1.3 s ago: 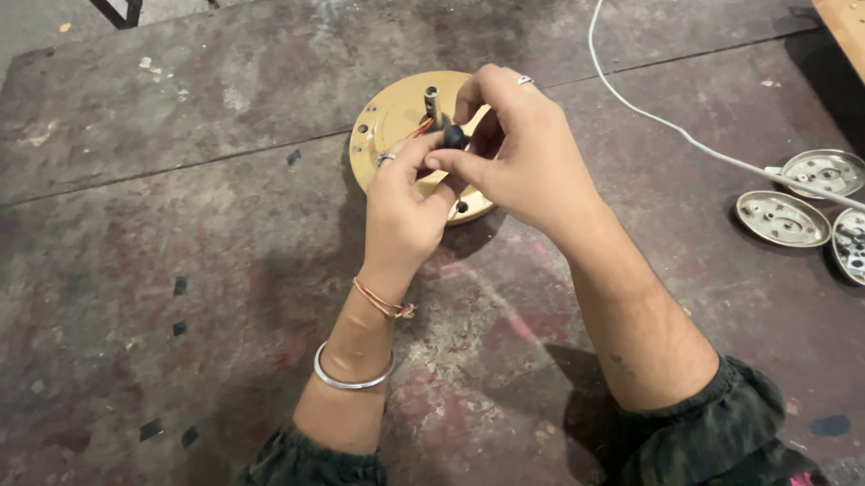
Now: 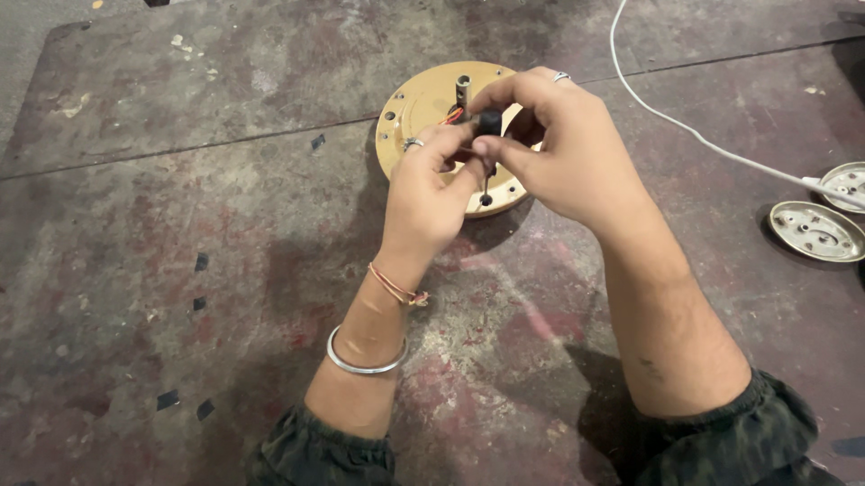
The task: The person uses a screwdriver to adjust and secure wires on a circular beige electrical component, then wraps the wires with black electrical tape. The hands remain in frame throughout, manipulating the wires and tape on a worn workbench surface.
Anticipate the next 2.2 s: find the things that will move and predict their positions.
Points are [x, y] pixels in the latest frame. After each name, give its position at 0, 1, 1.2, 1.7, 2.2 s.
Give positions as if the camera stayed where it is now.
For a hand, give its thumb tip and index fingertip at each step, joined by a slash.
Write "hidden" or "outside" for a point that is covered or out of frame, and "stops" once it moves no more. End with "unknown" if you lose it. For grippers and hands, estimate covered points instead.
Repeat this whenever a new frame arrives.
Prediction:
black electrical tape roll: [489, 124] [493, 128] [499, 126] [506, 129] [503, 120]
left hand: [479, 157]/[481, 121] [480, 162]/[484, 123] [485, 164]/[487, 129] [501, 171]/[489, 140] [485, 175]/[488, 130]
right hand: [478, 145]/[479, 107] [473, 162]/[481, 117] [480, 148]/[479, 114] [486, 149]/[484, 123] [487, 134]/[497, 105]

